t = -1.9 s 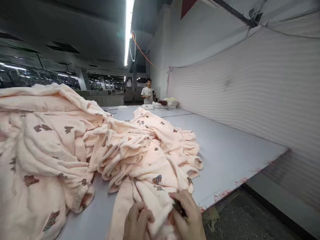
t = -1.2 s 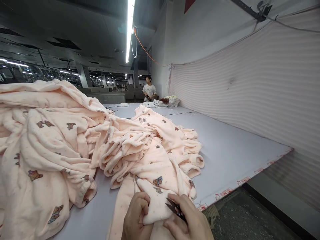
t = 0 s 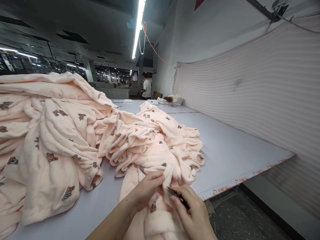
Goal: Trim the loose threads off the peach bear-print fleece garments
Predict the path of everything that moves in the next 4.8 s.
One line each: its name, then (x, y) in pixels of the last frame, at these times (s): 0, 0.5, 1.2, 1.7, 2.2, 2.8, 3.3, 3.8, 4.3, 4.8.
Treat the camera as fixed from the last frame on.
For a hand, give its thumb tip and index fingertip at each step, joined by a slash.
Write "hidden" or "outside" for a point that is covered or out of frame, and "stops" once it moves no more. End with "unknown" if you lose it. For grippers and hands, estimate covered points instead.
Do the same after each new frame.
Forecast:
black thread snips: (178, 196) (180, 195) (176, 208) (181, 191) (179, 202) (179, 196) (177, 199) (152, 181) (155, 174) (167, 169)
peach bear-print fleece garment: (161, 190) (160, 190) (158, 192) (160, 192) (161, 194) (163, 200) (160, 197) (153, 175) (141, 177) (146, 174)
left hand: (168, 176)/(174, 180) (167, 216)/(164, 206) (158, 206)/(159, 209) (160, 192)/(167, 201) (159, 188)/(172, 191) (160, 192)/(171, 188) (160, 178)/(164, 169) (152, 151)/(158, 152) (132, 190)/(131, 186) (135, 169)/(138, 176)
right hand: (173, 202)/(168, 193) (177, 195)/(173, 188) (172, 208)/(168, 199) (180, 192)/(177, 191) (176, 201)/(172, 193) (179, 200)/(175, 196) (173, 195)/(170, 191) (147, 183)/(146, 176) (151, 176)/(154, 179) (168, 171)/(165, 170)

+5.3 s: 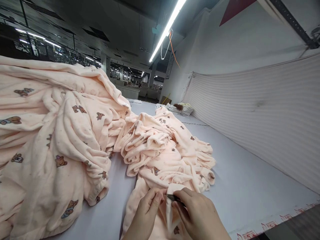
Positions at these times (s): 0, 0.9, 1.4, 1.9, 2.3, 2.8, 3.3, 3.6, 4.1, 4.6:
black thread snips: (176, 199) (181, 199) (186, 195) (185, 200) (187, 197) (193, 201) (185, 209) (196, 205) (192, 214) (187, 210)
peach bear-print fleece garment: (165, 200) (167, 203) (168, 200) (169, 199) (171, 202) (175, 205) (172, 203) (176, 205) (176, 205) (172, 202)
left hand: (162, 192)/(169, 191) (167, 188)/(168, 200) (169, 212)/(168, 193) (165, 197)/(170, 187) (167, 197)/(172, 185) (168, 198)/(172, 180) (164, 188)/(161, 169) (172, 194)/(170, 180) (172, 195)/(169, 189) (171, 195)/(171, 188)
right hand: (179, 201)/(174, 202) (180, 196)/(176, 200) (188, 200)/(182, 197) (179, 197)/(175, 193) (180, 195)/(176, 194) (181, 199)/(179, 199) (176, 207)/(176, 206) (188, 203)/(186, 215) (189, 219)/(184, 205) (183, 208)/(176, 199)

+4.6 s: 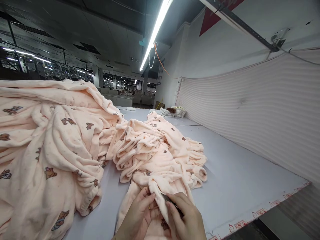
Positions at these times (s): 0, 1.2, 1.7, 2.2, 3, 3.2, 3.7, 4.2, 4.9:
black thread snips: (173, 204) (178, 206) (182, 201) (187, 196) (185, 195) (163, 224) (147, 228) (164, 199) (165, 210)
peach bear-print fleece garment: (159, 199) (161, 201) (169, 208) (166, 205) (157, 212) (150, 215) (145, 210) (151, 206) (151, 209)
left hand: (157, 192)/(158, 186) (162, 191)/(162, 186) (165, 187)/(168, 180) (173, 202)/(171, 192) (107, 234)/(110, 221) outside/(126, 227) (129, 228)/(126, 206) (145, 213)/(152, 211) (145, 200)/(156, 201)
right hand: (170, 203)/(164, 196) (169, 202)/(168, 209) unknown

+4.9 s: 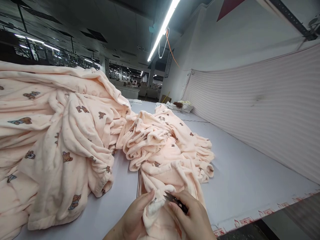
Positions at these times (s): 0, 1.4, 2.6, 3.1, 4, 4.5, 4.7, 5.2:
black thread snips: (176, 201) (195, 194) (184, 210) (186, 210) (191, 184) (189, 194) (187, 199) (204, 200)
peach bear-print fleece garment: (162, 199) (174, 195) (173, 196) (173, 197) (175, 195) (177, 194) (177, 196) (183, 205)
left hand: (157, 190)/(168, 192) (177, 210)/(171, 202) (162, 212)/(172, 211) (162, 209)/(171, 211) (175, 197)/(179, 199) (171, 188)/(183, 191) (169, 188)/(184, 194) (183, 194)/(188, 189)
right hand: (171, 200)/(168, 196) (189, 190)/(187, 200) (184, 214)/(180, 210) (186, 210)/(186, 210) (192, 187)/(191, 186) (187, 196)/(182, 194) (186, 196)/(182, 194) (199, 199)/(194, 200)

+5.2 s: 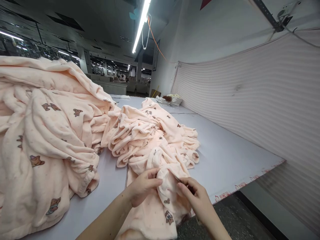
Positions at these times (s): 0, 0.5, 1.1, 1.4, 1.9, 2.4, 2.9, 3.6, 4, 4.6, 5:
black thread snips: (184, 183) (151, 217) (159, 211) (154, 213) (155, 207) (158, 210) (158, 194) (164, 198) (165, 200) (161, 197) (180, 187)
peach bear-print fleece garment: (165, 190) (160, 188) (153, 194) (152, 194) (151, 191) (151, 188) (153, 187) (155, 190) (156, 190) (158, 187) (161, 187)
left hand: (165, 180)/(170, 176) (153, 165)/(156, 165) (137, 212)/(135, 202) (135, 214)/(132, 202) (138, 207)/(131, 200) (142, 202)/(143, 195) (141, 185)/(154, 187) (148, 185)/(160, 187) (148, 184)/(159, 184) (152, 186)/(163, 187) (155, 187)/(155, 178)
right hand: (180, 182)/(176, 184) (152, 223)/(145, 220) (152, 214)/(147, 205) (149, 211)/(145, 208) (149, 206)/(145, 207) (156, 210)/(153, 201) (157, 195)/(155, 189) (160, 200)/(156, 195) (160, 201)/(157, 195) (161, 198)/(158, 193) (179, 187)/(176, 186)

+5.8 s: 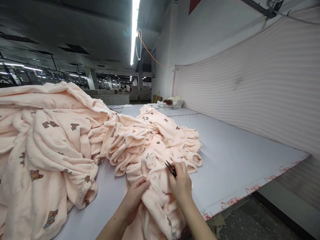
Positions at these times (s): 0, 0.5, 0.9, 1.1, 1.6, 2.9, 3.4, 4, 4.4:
black thread snips: (171, 169) (152, 236) (173, 188) (166, 187) outside (151, 194) (151, 198) (155, 189) (151, 201)
peach bear-print fleece garment: (158, 195) (158, 195) (154, 196) (153, 194) (158, 191) (146, 195) stops
left hand: (153, 180)/(154, 186) (153, 168)/(152, 171) (149, 176)/(151, 175) (150, 176)/(153, 174) (156, 166)/(160, 165) (133, 191)/(140, 188) (137, 190)/(144, 184) (140, 203)/(139, 204) (136, 205)/(135, 207)
right hand: (172, 172)/(169, 171) (152, 235)/(146, 222) (165, 188)/(165, 183) (162, 185)/(159, 181) outside/(145, 232) (147, 192)/(144, 190) (150, 197)/(145, 193) (155, 193)/(151, 195) (150, 199)/(146, 197)

